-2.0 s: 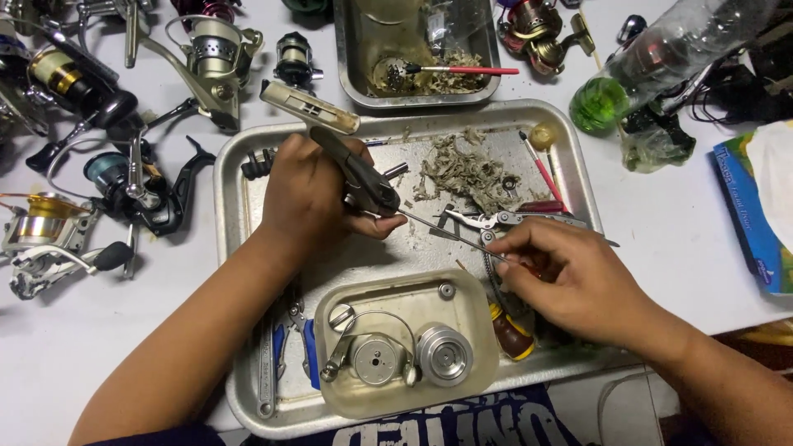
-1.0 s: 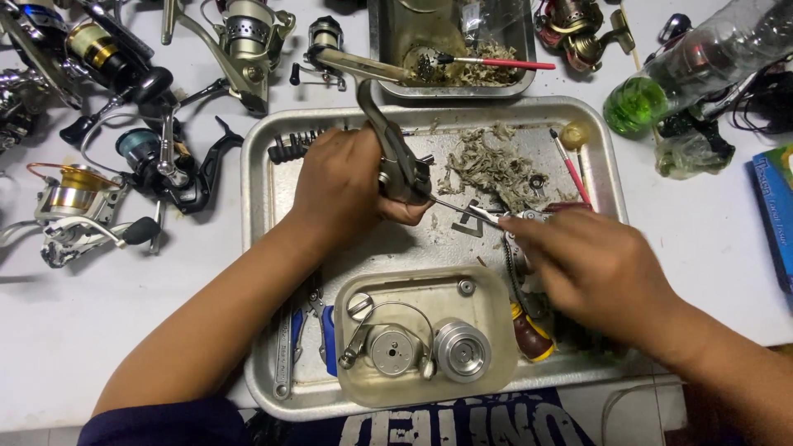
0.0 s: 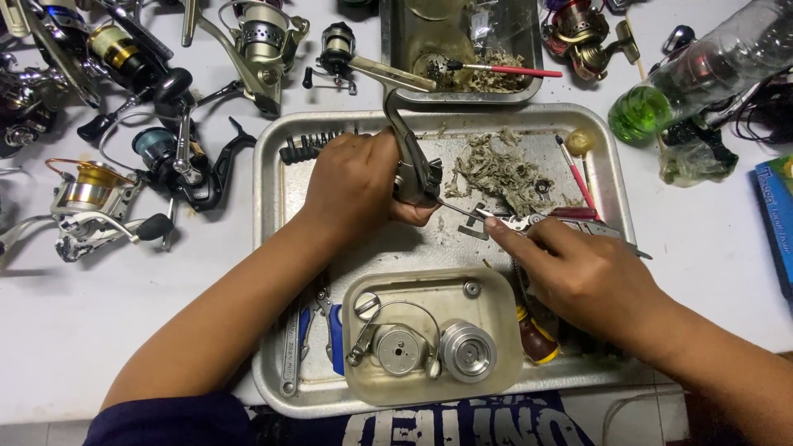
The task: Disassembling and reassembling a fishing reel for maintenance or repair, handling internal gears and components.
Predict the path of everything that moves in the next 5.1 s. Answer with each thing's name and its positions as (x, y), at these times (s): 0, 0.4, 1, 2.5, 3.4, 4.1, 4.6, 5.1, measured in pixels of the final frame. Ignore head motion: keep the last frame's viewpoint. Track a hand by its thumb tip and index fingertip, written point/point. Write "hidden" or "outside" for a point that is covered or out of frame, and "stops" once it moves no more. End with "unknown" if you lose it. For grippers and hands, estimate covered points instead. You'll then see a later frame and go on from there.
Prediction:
grey metal fishing reel body: (414, 170) (417, 172) (403, 148) (456, 149) (344, 109) (245, 136) (270, 158) (256, 139)
red-handled screwdriver: (520, 233) (522, 245) (550, 226) hidden hidden hidden hidden hidden
left hand: (434, 177)/(388, 167) (445, 222)/(393, 171) (436, 198)/(411, 135) (468, 190)/(464, 113) (374, 135)/(362, 73) (270, 141)/(260, 125) (268, 135)/(262, 153) (269, 139)/(250, 120)
right hand: (544, 252)/(494, 229) (520, 259)/(490, 231) (550, 240)/(542, 211) (490, 168)/(484, 132) (536, 156)/(511, 151) (447, 197)/(415, 161) (502, 252)/(479, 232) (493, 281)/(477, 256)

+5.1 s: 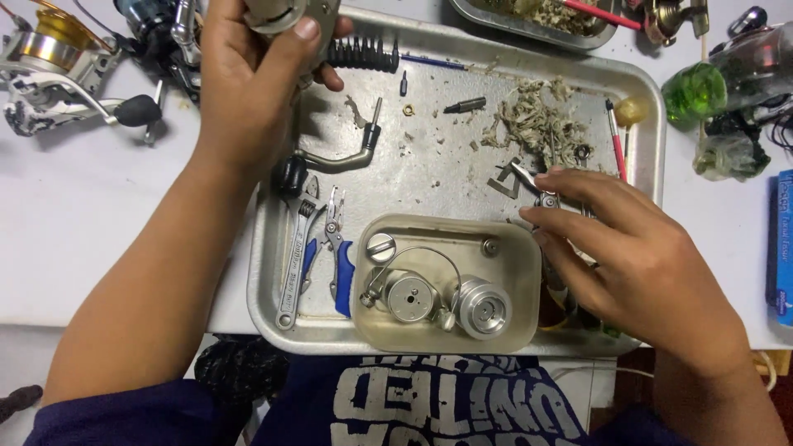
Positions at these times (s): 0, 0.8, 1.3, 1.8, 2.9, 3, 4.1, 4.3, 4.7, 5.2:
grey metal fishing reel body: (292, 20) (307, 36) (312, 27) (324, 47) (306, 54) (302, 53) (294, 20) outside (331, 22) (379, 92)
silver reel rotor with bail wire: (410, 297) (410, 297) (410, 297) (410, 297) (410, 297) (410, 297) (457, 289) (560, 152) (607, 109) (590, 63)
left hand: (311, 24)/outside (333, 40)/(322, 18) (343, 54)/(328, 21) (357, 69)/(350, 8) (344, 50)/(338, 47) (343, 50)/(337, 42) (332, 42)/outside (316, 25)/outside (355, 60)/outside (404, 125)/(376, 44)
right hand: (537, 244)/(528, 214) (556, 221)/(547, 214) (444, 122)/(438, 110) (410, 103)/(419, 113) (434, 288)/(429, 272) (424, 308)/(416, 280) (464, 318)/(453, 269) (613, 179)/(575, 129) (662, 114)/(591, 68) (626, 103)/(615, 35)

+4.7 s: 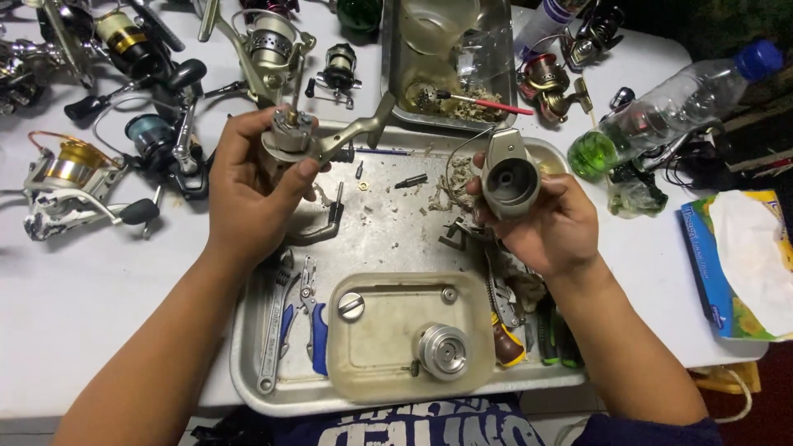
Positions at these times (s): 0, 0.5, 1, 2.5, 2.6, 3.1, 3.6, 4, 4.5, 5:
grey metal fishing reel body: (294, 142) (334, 183) (341, 195) (336, 203) (334, 204) (337, 212) (326, 217) (328, 218) (321, 199) (309, 185)
silver reel rotor with bail wire: (509, 177) (486, 149) (439, 164) (369, 200) (365, 200) (361, 204) (354, 203) (352, 205) (345, 184) (299, 156)
left hand: (312, 165)/(285, 120) (356, 204)/(329, 151) (361, 209)/(344, 172) (354, 225)/(353, 163) (352, 226)/(351, 159) (375, 256)/(351, 176) (356, 238)/(360, 177) (363, 241)/(365, 183) (357, 223)/(347, 173) (336, 187)/(312, 142)
right hand: (543, 178)/(489, 151) (511, 174)/(496, 130) (453, 192)/(458, 145) (377, 237)/(384, 183) (372, 237)/(387, 184) (353, 234)/(366, 185) (389, 208)/(376, 177) (371, 209)/(363, 188) (438, 164)/(437, 162) (516, 235)/(514, 227)

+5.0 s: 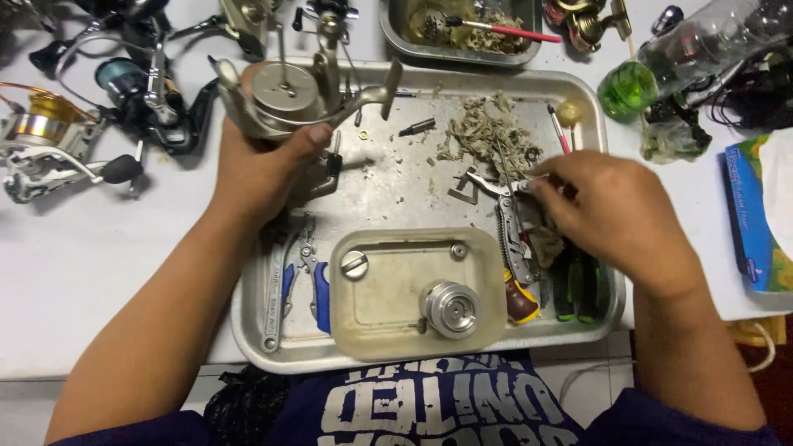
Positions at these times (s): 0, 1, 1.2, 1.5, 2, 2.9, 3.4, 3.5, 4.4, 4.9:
grey metal fishing reel body: (297, 130) (341, 113) (367, 139) (369, 146) (367, 151) (374, 144) (380, 141) (382, 137) stops
red-handled screwdriver: (520, 223) (625, 210) (681, 189) (613, 214) (574, 206) (575, 209) (569, 207) (570, 216) (550, 225) (553, 224)
silver reel rotor with bail wire: (284, 95) (365, 98) (389, 129) (394, 139) (394, 146) (398, 153) (403, 158) (405, 156) (406, 168) (406, 165)
crumpled dirty white tissue: (545, 244) (587, 219) (571, 248) stops
left hand: (327, 132)/(298, 80) (400, 137)/(379, 70) (410, 162)/(403, 92) (399, 164)/(407, 102) (399, 165)/(408, 107) (400, 158)/(414, 113) (401, 137)/(418, 124) (386, 122)/(416, 121) (418, 143)/(416, 136) (411, 136)/(415, 133)
right hand: (536, 184)/(534, 175) (668, 231)/(631, 203) (717, 206)/(697, 170) (635, 227)/(622, 201) (596, 217)/(583, 195) (589, 231)/(580, 202) (571, 228)/(569, 197) (567, 242)/(561, 213) (574, 231)/(527, 209) (559, 241)/(539, 217)

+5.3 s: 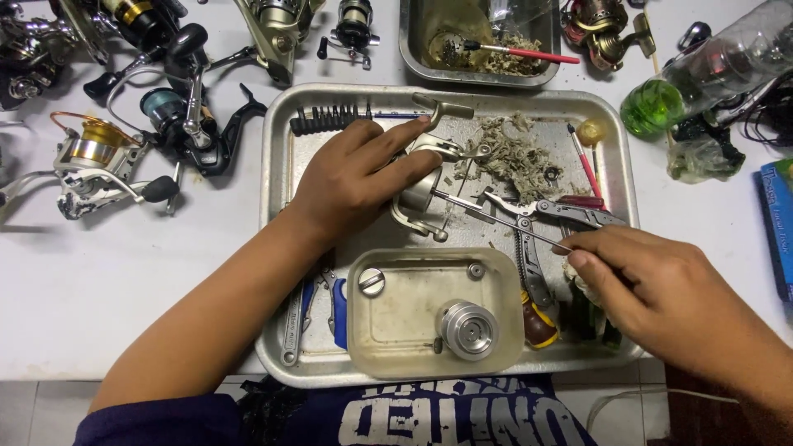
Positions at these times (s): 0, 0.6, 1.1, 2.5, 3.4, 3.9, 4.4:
grey metal fishing reel body: (399, 161) (397, 159) (394, 159) (382, 144) (313, 115) (288, 112) (301, 119)
red-handled screwdriver: (572, 251) (574, 242) (573, 236) (575, 227) (584, 254) (567, 252) (567, 252)
silver reel rotor with bail wire: (420, 187) (417, 182) (414, 180) (404, 163) (325, 103) (269, 98) (271, 80)
left hand: (426, 157)/(430, 155) (416, 152)/(427, 151) (402, 146)/(423, 147) (402, 148)/(414, 134) (369, 98)/(333, 88) (320, 101)/(312, 114) (295, 113)/(273, 62)
right hand: (578, 263)/(563, 245) (578, 253)/(580, 238) (582, 249)/(585, 233) (581, 228)/(578, 222) (577, 243)/(576, 238) (591, 204)/(579, 206) (500, 170)/(497, 145)

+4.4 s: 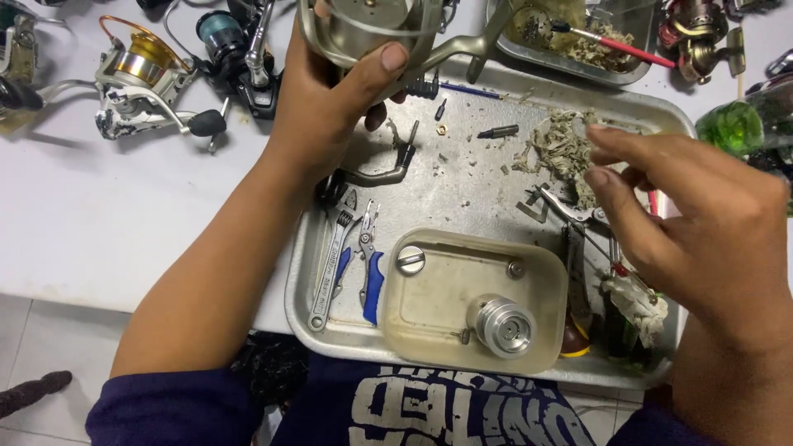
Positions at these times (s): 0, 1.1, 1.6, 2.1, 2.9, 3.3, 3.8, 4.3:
grey metal fishing reel body: (390, 72) (389, 70) (425, 145) (424, 147) (431, 131) (441, 119) stops
silver reel rotor with bail wire: (369, 20) (375, 26) (452, 139) (458, 143) (468, 153) (481, 168) (485, 175) (489, 177)
small brass nut: (441, 129) (488, 127) (609, 116) (609, 112) (551, 166) (510, 172) stops
left hand: (398, 62)/(367, 0) (403, 79)/(381, 1) (475, 191)/(471, 113) (467, 195)/(474, 112) (421, 163)/(476, 115) (457, 148)/(490, 136) (472, 160)/(493, 145) (479, 169)/(496, 149)
right hand: (590, 168)/(595, 140) (496, 141)/(482, 126) (611, 128)/(612, 104) (624, 128)/(611, 100) (555, 175)/(560, 152) (513, 187)/(518, 167) stops

